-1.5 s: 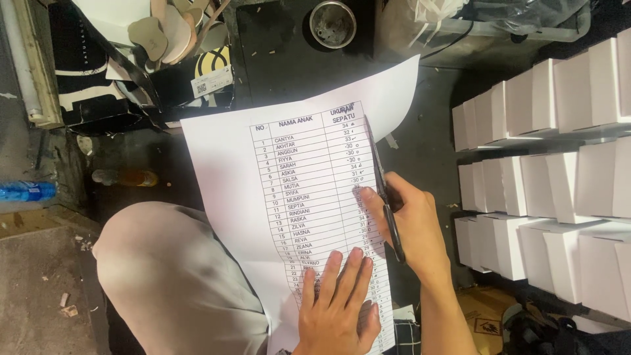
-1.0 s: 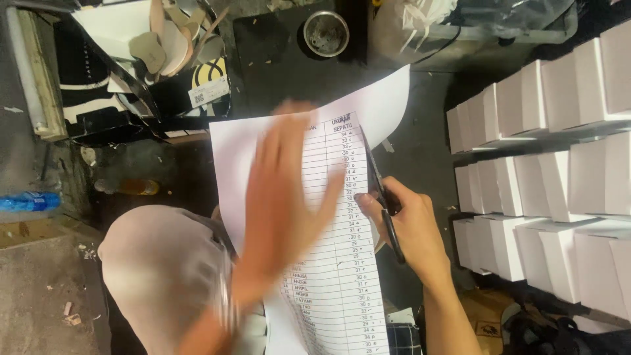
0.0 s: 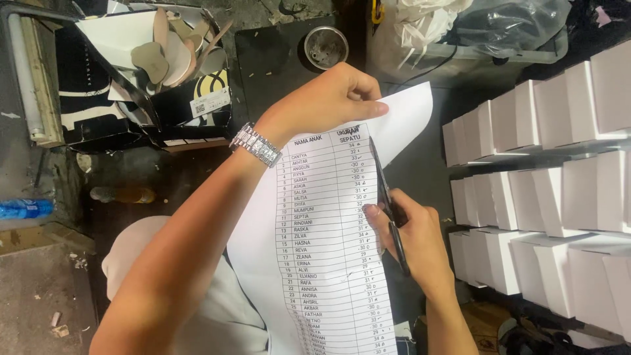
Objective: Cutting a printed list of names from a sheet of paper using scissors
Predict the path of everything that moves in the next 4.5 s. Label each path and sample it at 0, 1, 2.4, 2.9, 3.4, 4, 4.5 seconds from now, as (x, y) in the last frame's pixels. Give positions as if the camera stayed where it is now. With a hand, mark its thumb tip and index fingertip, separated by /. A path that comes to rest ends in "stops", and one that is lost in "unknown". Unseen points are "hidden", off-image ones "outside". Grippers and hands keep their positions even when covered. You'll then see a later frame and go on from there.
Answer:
printed name list sheet: (311, 227) (314, 227) (315, 231) (315, 234) (316, 235) (313, 239) (314, 243)
black scissors: (387, 209) (390, 208) (395, 209) (397, 212) (397, 212) (396, 225) (400, 224)
blank white paper strip: (404, 118) (402, 116) (408, 115) (415, 120) (414, 131) (414, 134) (416, 139)
left hand: (388, 110)/(365, 121) (388, 107)/(377, 118) (390, 112)/(388, 119) (391, 118)/(391, 126) (393, 122)/(392, 127) (401, 119)/(380, 136) (405, 125)/(386, 141)
right hand: (367, 205)/(385, 230) (368, 205)/(387, 225) (374, 212)/(379, 226) (375, 203)/(357, 214) (375, 209)/(372, 219) (383, 229)/(358, 208) (384, 223)/(384, 239)

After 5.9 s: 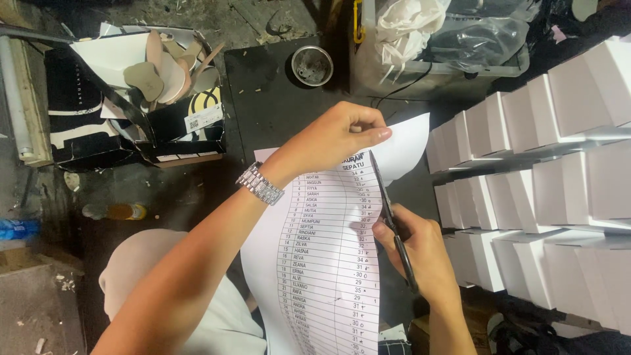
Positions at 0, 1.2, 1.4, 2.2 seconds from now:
black scissors: (391, 221) (393, 219) (394, 218) (392, 252)
blank white paper strip: (404, 146) (396, 143) (397, 146) (365, 115)
left hand: (391, 133)/(376, 151) (383, 135)/(370, 154) (380, 140)/(383, 154) (363, 109)/(348, 127)
right hand: (373, 223)/(389, 241) (374, 219)/(388, 236) (373, 217)/(384, 236) (380, 259)/(366, 253)

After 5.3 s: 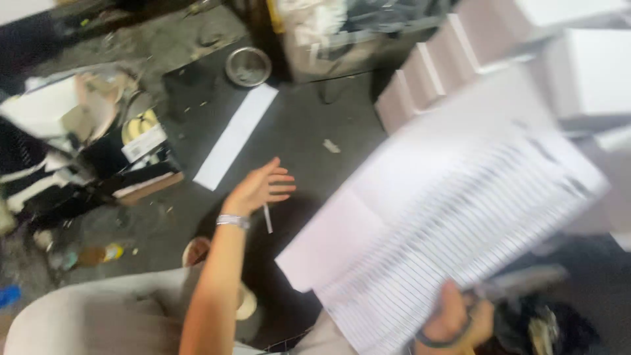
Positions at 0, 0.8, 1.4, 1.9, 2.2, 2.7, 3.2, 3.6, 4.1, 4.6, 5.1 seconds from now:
printed name list sheet: (444, 217) (249, 322) (253, 260) (272, 262) (273, 264) (281, 263) (272, 260) stops
black scissors: (473, 301) (457, 269) (391, 266) (394, 277) (408, 277) (398, 274) (428, 293) outside outside stops
left hand: (277, 158)/(288, 174) (192, 313)/(220, 259) (228, 294)/(214, 288) (337, 332)/(333, 301) (358, 322)/(360, 312) (362, 317)/(360, 298) (363, 314)/(363, 302) (376, 313)/(382, 335) (381, 312)/(383, 341) (379, 314)/(386, 333) (379, 315)/(385, 333)
right hand: (438, 291)/(449, 289) (430, 261)/(433, 254) (362, 275)/(371, 270) (365, 283)/(378, 280) (378, 280)/(388, 273) (369, 280)/(378, 274) (404, 292)/(404, 283) outside outside outside outside

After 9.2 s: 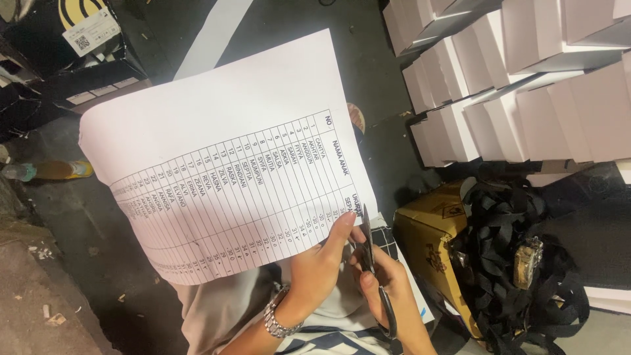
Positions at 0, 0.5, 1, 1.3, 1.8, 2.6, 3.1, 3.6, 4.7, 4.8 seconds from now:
black scissors: (372, 264) (372, 264) (371, 264) (371, 263) (373, 262) (375, 261) (377, 258) (377, 256) (373, 250) (373, 250)
left hand: (352, 218)/(359, 237) (351, 216)/(358, 237) (350, 217)/(356, 238) (349, 217)/(356, 243) stops
right hand: (363, 273)/(350, 271) (361, 271)/(353, 272) (359, 272)/(354, 277) (361, 273)/(355, 277) (362, 270)/(353, 270) (361, 265)/(354, 266) (363, 263)/(354, 259) (363, 261)/(357, 262) (358, 253)/(357, 263) (358, 253)/(362, 266)

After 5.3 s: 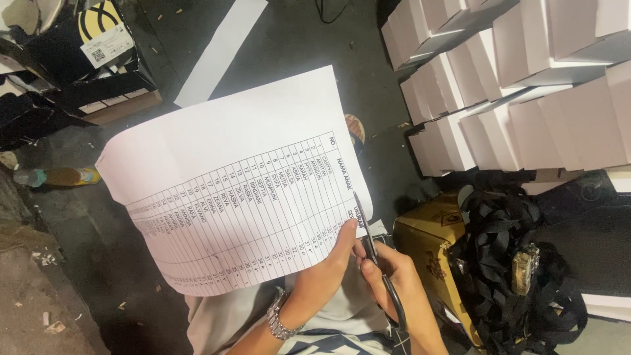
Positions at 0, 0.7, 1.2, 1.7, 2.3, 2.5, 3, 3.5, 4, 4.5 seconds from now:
black scissors: (375, 258) (373, 256) (373, 253) (370, 251) (369, 251) (371, 252) (374, 247) (372, 245) stops
left hand: (358, 224)/(361, 256) (358, 225)/(359, 254) (358, 229)/(356, 244) (356, 229)/(348, 213) (356, 230)/(349, 211) (359, 233)/(351, 216) (360, 231)/(350, 208) (358, 232)/(355, 227) (361, 235)/(357, 254) (359, 245)/(350, 236)
right hand: (362, 260)/(354, 267) (361, 257)/(358, 270) (359, 252)/(355, 265) (354, 248)/(358, 268) (355, 247)/(355, 263) (357, 247)/(352, 256) (359, 246)/(358, 256) (358, 242)/(356, 255) stops

